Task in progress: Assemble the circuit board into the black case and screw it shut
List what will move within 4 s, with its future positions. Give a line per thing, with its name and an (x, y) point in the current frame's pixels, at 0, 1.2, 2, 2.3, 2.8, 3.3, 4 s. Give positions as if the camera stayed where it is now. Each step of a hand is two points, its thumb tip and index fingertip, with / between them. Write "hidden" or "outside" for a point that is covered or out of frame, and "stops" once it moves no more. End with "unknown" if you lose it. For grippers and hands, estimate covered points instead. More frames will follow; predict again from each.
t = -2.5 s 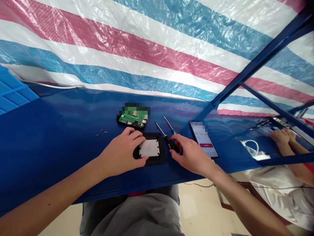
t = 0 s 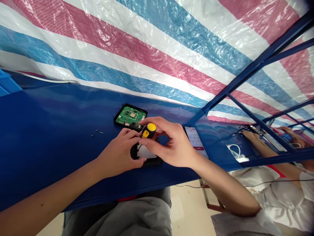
black and yellow screwdriver: (148, 132) (156, 128) (170, 140) (170, 141) (172, 138) (162, 132) (156, 132)
left hand: (144, 156)/(146, 144) (145, 158)/(144, 144) (146, 158)/(142, 144) (145, 158)/(142, 144) (146, 158)/(143, 144) (147, 162)/(143, 138) (144, 164)/(142, 135)
right hand: (144, 143)/(138, 129) (149, 138)/(153, 128) (176, 136)/(175, 135) (177, 138)/(176, 137) (168, 141)/(173, 133) (151, 138)/(156, 131) (145, 139)/(151, 133)

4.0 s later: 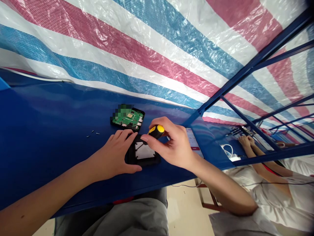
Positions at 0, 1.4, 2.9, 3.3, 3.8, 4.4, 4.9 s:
black and yellow screwdriver: (154, 132) (143, 131) (146, 132) (149, 129) (157, 124) (151, 127) (148, 126)
right hand: (144, 139)/(150, 133) (136, 141)/(131, 128) (134, 145)/(133, 135) (146, 137)/(140, 126) (151, 133)/(152, 115) (144, 136)/(141, 123) (145, 133)/(139, 121)

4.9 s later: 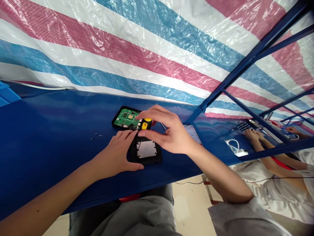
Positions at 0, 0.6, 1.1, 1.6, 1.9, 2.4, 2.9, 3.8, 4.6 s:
right hand: (142, 132)/(136, 122) (146, 129)/(138, 117) (141, 133)/(138, 119) (148, 124)/(139, 111) (145, 127)/(138, 113) (146, 127)/(139, 116) (142, 130)/(140, 115) (149, 125)/(141, 114) (145, 127)/(141, 116)

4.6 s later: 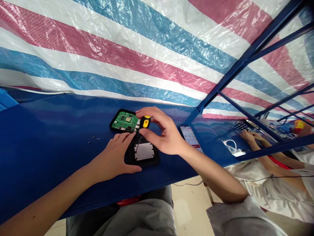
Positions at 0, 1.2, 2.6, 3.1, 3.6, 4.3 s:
black and yellow screwdriver: (144, 125) (153, 123) (146, 139) (171, 130) (180, 130) (158, 129)
left hand: (141, 166)/(136, 134) (139, 155)/(136, 146) (134, 151)/(129, 154) (146, 130)/(141, 134) (150, 130)/(147, 133) (137, 161)/(134, 139)
right hand: (141, 130)/(137, 119) (152, 128)/(149, 116) (140, 137)/(141, 131) (169, 125)/(169, 120) (177, 126)/(177, 120) (150, 124)/(153, 121)

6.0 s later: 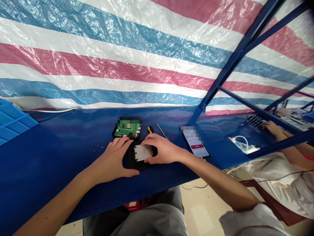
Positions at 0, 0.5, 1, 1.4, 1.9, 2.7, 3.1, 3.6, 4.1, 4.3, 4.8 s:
notched silver metal plate: (144, 153) (144, 150) (144, 148) (142, 145) (143, 143) (144, 147) (143, 146) (143, 145) (142, 144) (143, 147) (143, 152)
left hand: (137, 170)/(134, 141) (139, 161)/(139, 142) (138, 155)/(142, 145) (137, 152)/(139, 141) (136, 149)/(138, 137) (140, 155)/(139, 144) (139, 153)/(140, 145) (139, 156)/(140, 142) (137, 151)/(138, 139) (139, 156)/(139, 144) (141, 163)/(141, 149)
right hand: (146, 163)/(141, 148) (146, 160)/(140, 143) (147, 161)/(144, 141) (148, 156)/(145, 139) (149, 150)/(146, 137) (149, 156)/(147, 145) (149, 153)/(147, 146) (150, 157)/(147, 141) (148, 153)/(145, 138) (150, 157)/(145, 141) (150, 162)/(146, 146)

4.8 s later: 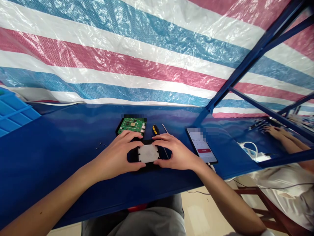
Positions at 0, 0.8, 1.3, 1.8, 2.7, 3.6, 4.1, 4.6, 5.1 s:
notched silver metal plate: (148, 153) (147, 155) (151, 151) (176, 122) stops
green circuit board in black case: (132, 125) (132, 125) (132, 125) (137, 125) (132, 126) (130, 132) (131, 131) (132, 131) (132, 127)
left hand: (145, 165)/(145, 150) (143, 165)/(143, 151) (146, 162)/(145, 147) (149, 134)/(148, 119) (121, 139)/(124, 113) (124, 149)/(127, 121) (125, 149)/(127, 119) (125, 148)/(127, 116) (125, 144)/(124, 110)
right hand: (155, 164)/(150, 147) (153, 165)/(149, 148) (157, 162)/(152, 145) (175, 127)/(178, 122) (138, 141)/(144, 118) (142, 153)/(141, 113) (142, 144)/(141, 116) (148, 122)/(144, 119) (144, 146)/(147, 107)

